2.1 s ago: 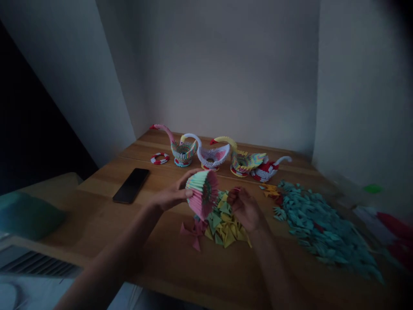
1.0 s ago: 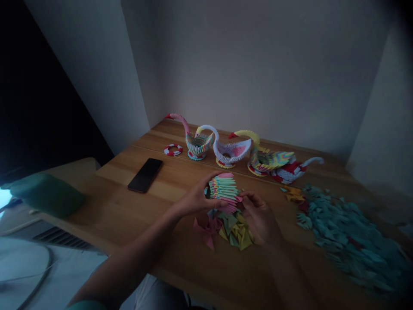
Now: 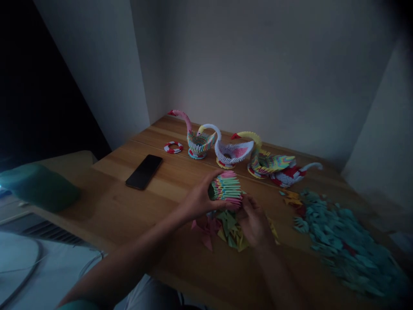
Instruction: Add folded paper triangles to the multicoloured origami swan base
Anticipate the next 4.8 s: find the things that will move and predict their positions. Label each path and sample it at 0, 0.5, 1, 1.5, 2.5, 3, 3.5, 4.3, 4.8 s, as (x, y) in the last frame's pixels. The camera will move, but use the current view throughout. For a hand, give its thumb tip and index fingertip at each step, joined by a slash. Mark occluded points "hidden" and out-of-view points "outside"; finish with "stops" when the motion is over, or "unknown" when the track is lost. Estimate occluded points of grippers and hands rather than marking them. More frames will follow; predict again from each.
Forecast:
pink and green origami swan base: (226, 190) (227, 191) (226, 191) (199, 173) (182, 179) stops
pink folded paper triangle: (241, 199) (242, 199) (242, 200) (244, 199) (228, 215) (224, 214) (223, 211) (226, 211) (228, 213)
left hand: (232, 206)/(225, 171) (233, 208)/(226, 173) (233, 209)/(227, 173) (206, 174)/(193, 160) (228, 215)/(227, 216) (225, 215)/(225, 216) (220, 212)/(220, 214) (222, 211)/(223, 213) (227, 215)/(228, 218)
right hand: (244, 198)/(241, 198) (245, 199)/(241, 198) (246, 198)/(243, 197) (249, 198)/(244, 199) (230, 207)/(228, 217) (226, 207)/(228, 216) (226, 205)/(226, 212) (229, 206)/(226, 212) (230, 208)/(228, 214)

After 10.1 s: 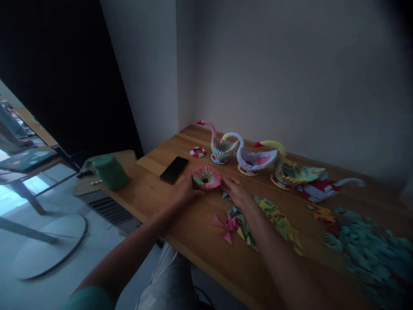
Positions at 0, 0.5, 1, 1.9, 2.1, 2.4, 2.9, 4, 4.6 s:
pink and green origami swan base: (206, 178) (233, 173) (243, 193) (242, 193) (241, 193) (241, 193) (240, 194) (237, 192) (237, 192)
pink folded paper triangle: (251, 199) (257, 190) (261, 198) (260, 204) (260, 204) (259, 205) (259, 204) stops
left hand: (204, 193)/(196, 173) (234, 184)/(224, 157) (245, 211)/(240, 178) (245, 211)/(241, 178) (246, 212)/(242, 179) (245, 211)/(242, 179) (243, 203)/(240, 179) stops
right hand: (221, 176)/(224, 179) (262, 187)/(255, 185) (264, 197)/(261, 202) (263, 203)/(260, 206) (262, 203)/(261, 207) (262, 203)/(260, 207) (259, 202)/(257, 204) stops

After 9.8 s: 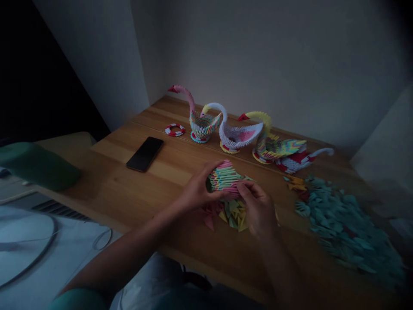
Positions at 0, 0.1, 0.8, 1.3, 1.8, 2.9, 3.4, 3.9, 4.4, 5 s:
pink and green origami swan base: (225, 179) (224, 179) (221, 183) (219, 181) (221, 179) (224, 177) (225, 178) (214, 177) stops
pink folded paper triangle: (238, 185) (237, 184) (232, 185) (230, 186) (233, 186) (231, 188) (230, 187) (218, 193) stops
left hand: (228, 194)/(225, 161) (226, 191)/(223, 161) (225, 190)/(222, 164) (222, 187)/(221, 163) (224, 188)/(224, 161) (230, 193)/(224, 161) (231, 194)/(222, 163) (201, 160)/(227, 172) (205, 166)/(219, 171) (202, 163)/(218, 168)
right hand: (239, 182)/(237, 183) (240, 182)/(237, 181) (236, 185)/(232, 185) (236, 185)/(231, 186) (237, 184)/(234, 184) (235, 183)/(232, 183) (231, 183)/(230, 183) (216, 193)/(217, 186) (210, 190)/(211, 187) (210, 192)/(212, 181)

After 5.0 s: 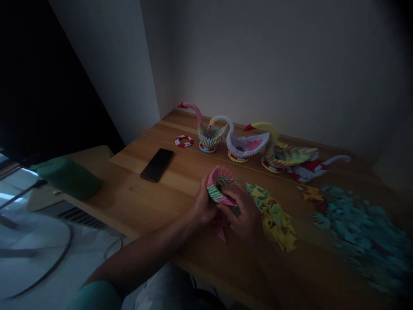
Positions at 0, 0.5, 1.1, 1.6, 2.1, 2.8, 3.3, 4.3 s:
pink and green origami swan base: (221, 185) (230, 191) (230, 189) (229, 189) (229, 188) (225, 187) (222, 186) (214, 169)
left hand: (211, 172)/(227, 178) (226, 180)/(232, 179) (233, 186)/(227, 173) stops
right hand: (221, 201)/(222, 190) (246, 197)/(240, 190) (241, 200)/(240, 197) (241, 200)/(236, 195) (240, 196)/(234, 196) (224, 199)/(227, 194) (221, 200)/(223, 197) (245, 215)/(239, 214)

